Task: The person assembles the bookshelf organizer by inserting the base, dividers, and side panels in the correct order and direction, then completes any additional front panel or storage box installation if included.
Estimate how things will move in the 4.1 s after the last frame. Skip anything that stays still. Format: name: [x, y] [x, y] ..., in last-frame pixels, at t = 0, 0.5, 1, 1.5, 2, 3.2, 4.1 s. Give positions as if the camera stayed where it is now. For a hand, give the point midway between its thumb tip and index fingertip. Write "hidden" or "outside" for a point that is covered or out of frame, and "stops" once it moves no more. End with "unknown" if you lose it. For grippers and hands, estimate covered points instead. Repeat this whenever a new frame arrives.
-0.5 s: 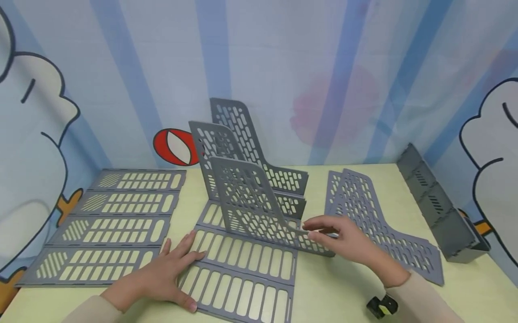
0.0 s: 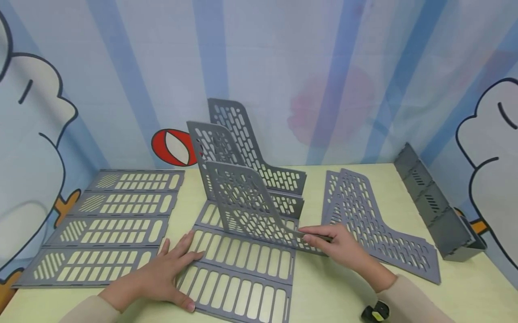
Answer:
gray perforated L-shaped divider: [248, 210] [235, 207] [220, 205] [216, 203] [217, 201] [226, 193] [226, 193]
left hand: [205, 269] [205, 269] [205, 268] [205, 267] [206, 268] [209, 269] [214, 259]
right hand: [298, 228] [284, 225] [270, 221] [263, 220] [264, 219] [359, 211] [368, 225]

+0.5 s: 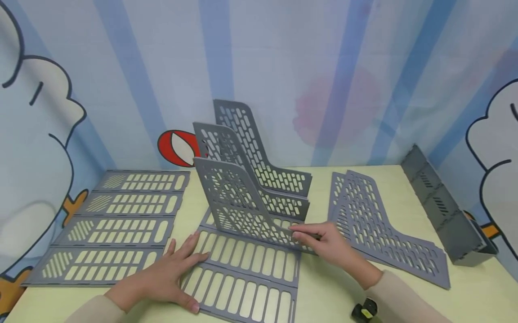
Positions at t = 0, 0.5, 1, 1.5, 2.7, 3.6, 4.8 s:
gray perforated L-shaped divider: [240, 208] [225, 206] [221, 204] [223, 202] [232, 193] stops
gray perforated L-shaped divider: [373, 228] [373, 228] [373, 228] [373, 228] [373, 228] [373, 225] [374, 217]
left hand: [210, 270] [210, 269] [210, 268] [211, 269] [214, 270] [218, 260] unknown
right hand: [289, 227] [274, 223] [267, 221] [269, 221] [366, 213] [375, 228] [377, 223]

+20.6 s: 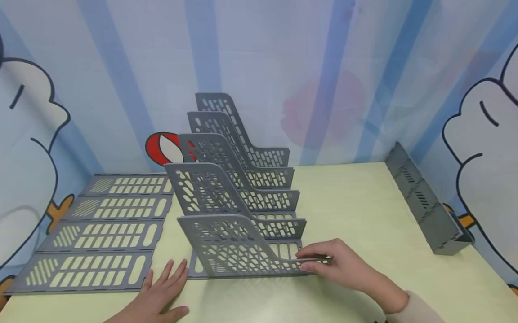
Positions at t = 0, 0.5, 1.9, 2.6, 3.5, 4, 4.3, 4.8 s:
gray perforated L-shaped side panel: [236, 251] [221, 255] [209, 251] [213, 252] [215, 251] [220, 253] [221, 256] [230, 250]
left hand: [195, 277] [195, 278] [185, 235] [204, 173] [224, 173] [205, 169] [187, 176] [182, 175]
right hand: [294, 254] [281, 258] [283, 252] [297, 257] [304, 259] [321, 233] [328, 223] [325, 207]

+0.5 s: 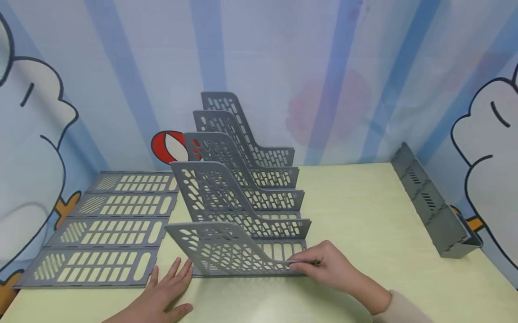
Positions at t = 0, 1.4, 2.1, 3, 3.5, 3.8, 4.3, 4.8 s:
gray perforated L-shaped side panel: [225, 254] [213, 250] [217, 251] [219, 250] [224, 252] [225, 255] [234, 250] [236, 245]
left hand: [199, 276] [189, 234] [209, 171] [229, 172] [210, 168] [192, 174] [187, 174] [186, 170]
right hand: [285, 259] [287, 252] [301, 257] [308, 260] [326, 234] [333, 224] [330, 208] [326, 205]

